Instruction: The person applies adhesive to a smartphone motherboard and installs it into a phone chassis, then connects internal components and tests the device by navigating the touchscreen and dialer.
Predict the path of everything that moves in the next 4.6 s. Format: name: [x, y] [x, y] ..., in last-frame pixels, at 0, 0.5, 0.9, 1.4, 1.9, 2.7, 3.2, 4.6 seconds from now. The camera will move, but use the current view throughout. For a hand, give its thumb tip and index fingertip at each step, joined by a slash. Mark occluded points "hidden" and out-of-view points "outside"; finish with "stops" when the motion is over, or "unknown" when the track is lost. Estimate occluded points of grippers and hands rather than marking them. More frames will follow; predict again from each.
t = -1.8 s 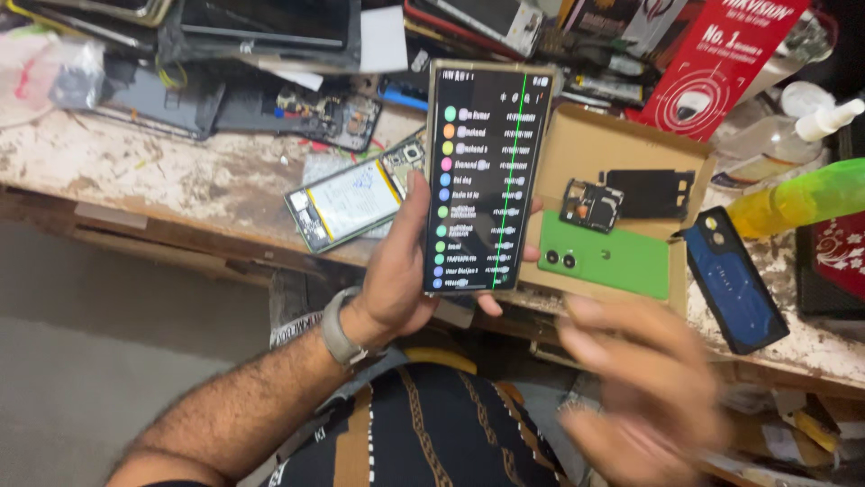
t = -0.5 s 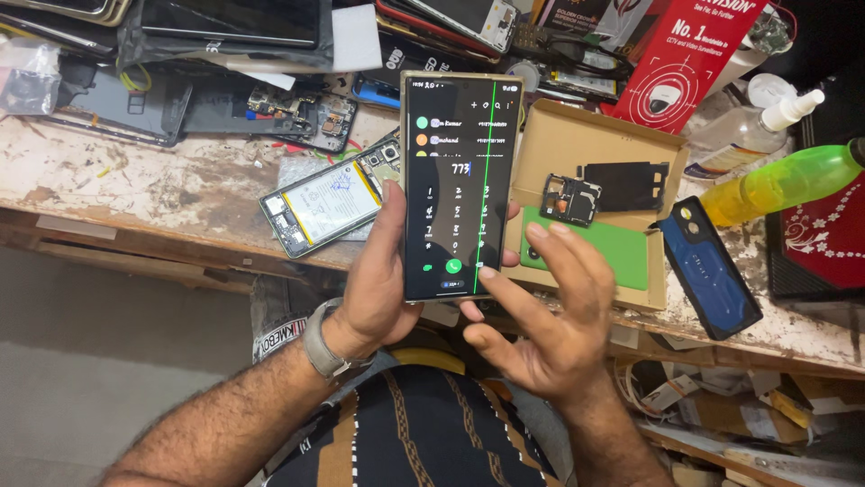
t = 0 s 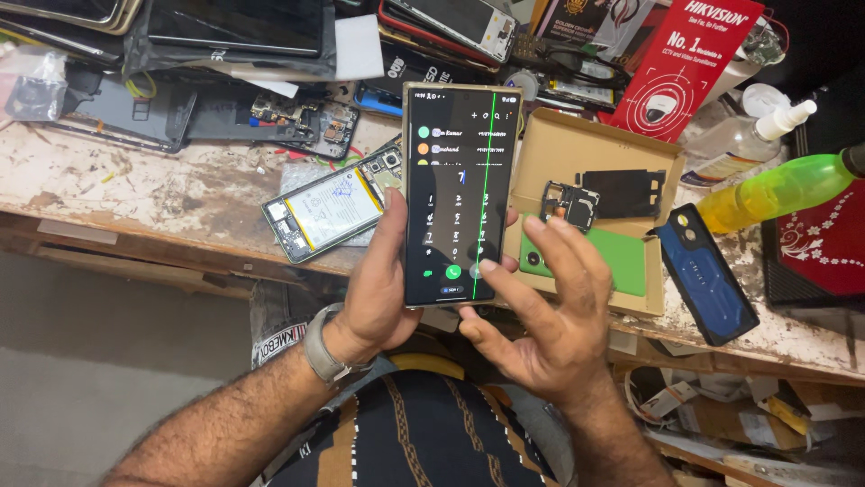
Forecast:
smartphone with green line on screen: [459, 195] [464, 202] [465, 210] [468, 217] [472, 219] [464, 208] stops
left hand: [388, 185]/[483, 184] [391, 199]/[484, 211] [396, 204]/[476, 202] [399, 207]/[490, 208] [404, 211]/[494, 213] [392, 200]/[487, 195] [390, 201]/[486, 195] [391, 199]/[483, 201]
right hand: [457, 316]/[485, 265] [451, 284]/[489, 210] [427, 311]/[451, 234] [521, 241]/[521, 193] [539, 218]/[523, 177] [489, 284]/[541, 204] [490, 284]/[541, 205] [467, 314]/[522, 220]

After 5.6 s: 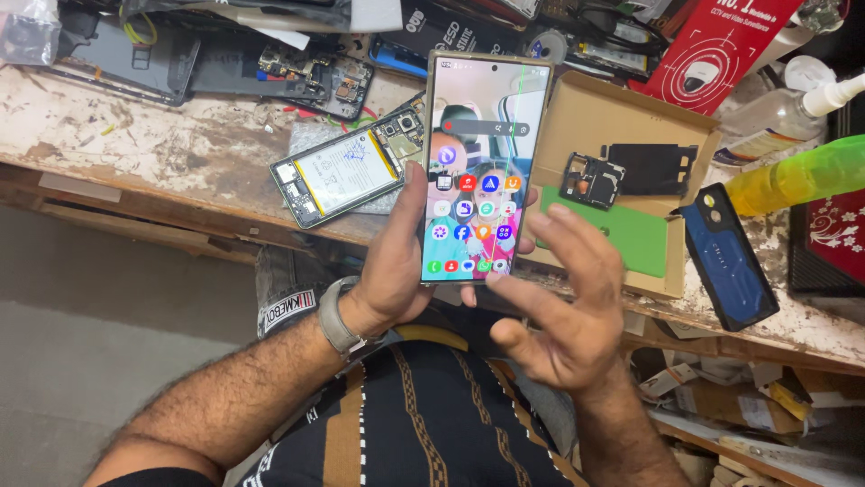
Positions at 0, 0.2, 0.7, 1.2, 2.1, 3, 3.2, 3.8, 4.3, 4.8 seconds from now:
smartphone with green line on screen: [481, 170] [479, 171] [477, 172] [488, 198] [496, 204] [500, 209] [501, 210] [482, 183] [491, 175] [494, 179]
left hand: [405, 164]/[506, 173] [405, 162]/[503, 167] [405, 167]/[500, 174] [420, 189]/[508, 193] [429, 195]/[502, 204] [432, 198]/[501, 216] [435, 197]/[507, 214] [424, 183]/[471, 167] [449, 260]/[481, 169] [458, 254]/[481, 170]
right hand: [485, 331]/[493, 275] [460, 358]/[472, 289] [450, 357]/[463, 282] [494, 263]/[558, 161] [480, 240]/[521, 147] [475, 238]/[527, 122] [488, 232]/[535, 131] [567, 283]/[591, 230] [501, 311]/[531, 261] [479, 313]/[505, 265]

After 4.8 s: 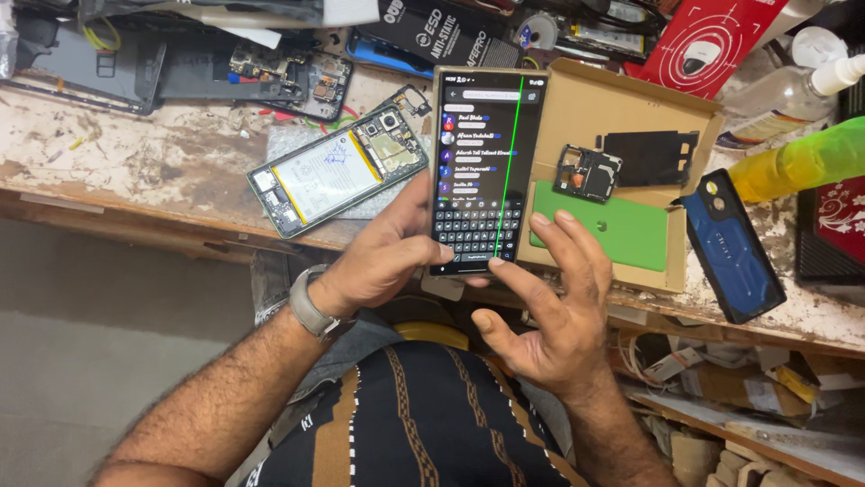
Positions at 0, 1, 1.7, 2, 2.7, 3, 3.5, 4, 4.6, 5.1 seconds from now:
right hand: [470, 313]/[496, 263] [471, 300]/[498, 248] [483, 290]/[506, 251] [483, 291]/[507, 252] [471, 304]/[493, 263] [462, 298]/[484, 253] [468, 295]/[492, 250] [485, 295]/[508, 257] [484, 290]/[507, 254] [478, 290]/[502, 250]

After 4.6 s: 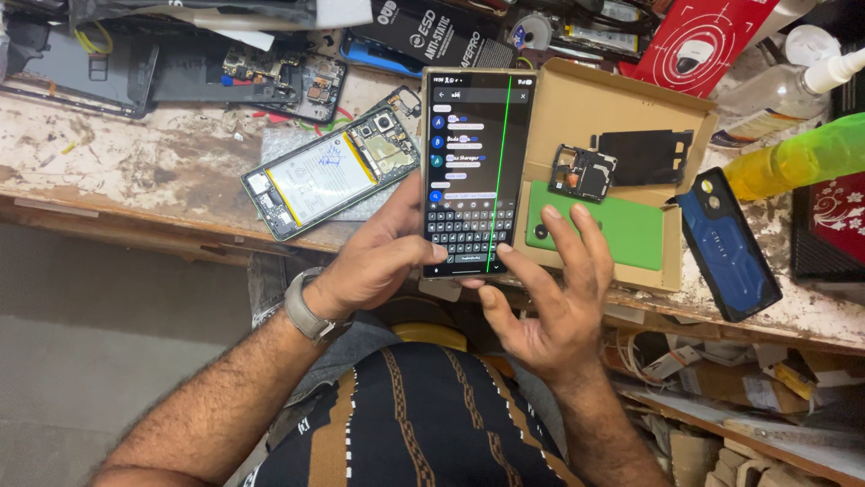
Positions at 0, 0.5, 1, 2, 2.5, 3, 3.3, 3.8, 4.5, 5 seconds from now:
right hand: [481, 289]/[504, 253] [474, 289]/[498, 249] [474, 289]/[498, 248] [469, 296]/[492, 255] [469, 304]/[489, 262] [468, 307]/[488, 260] stops

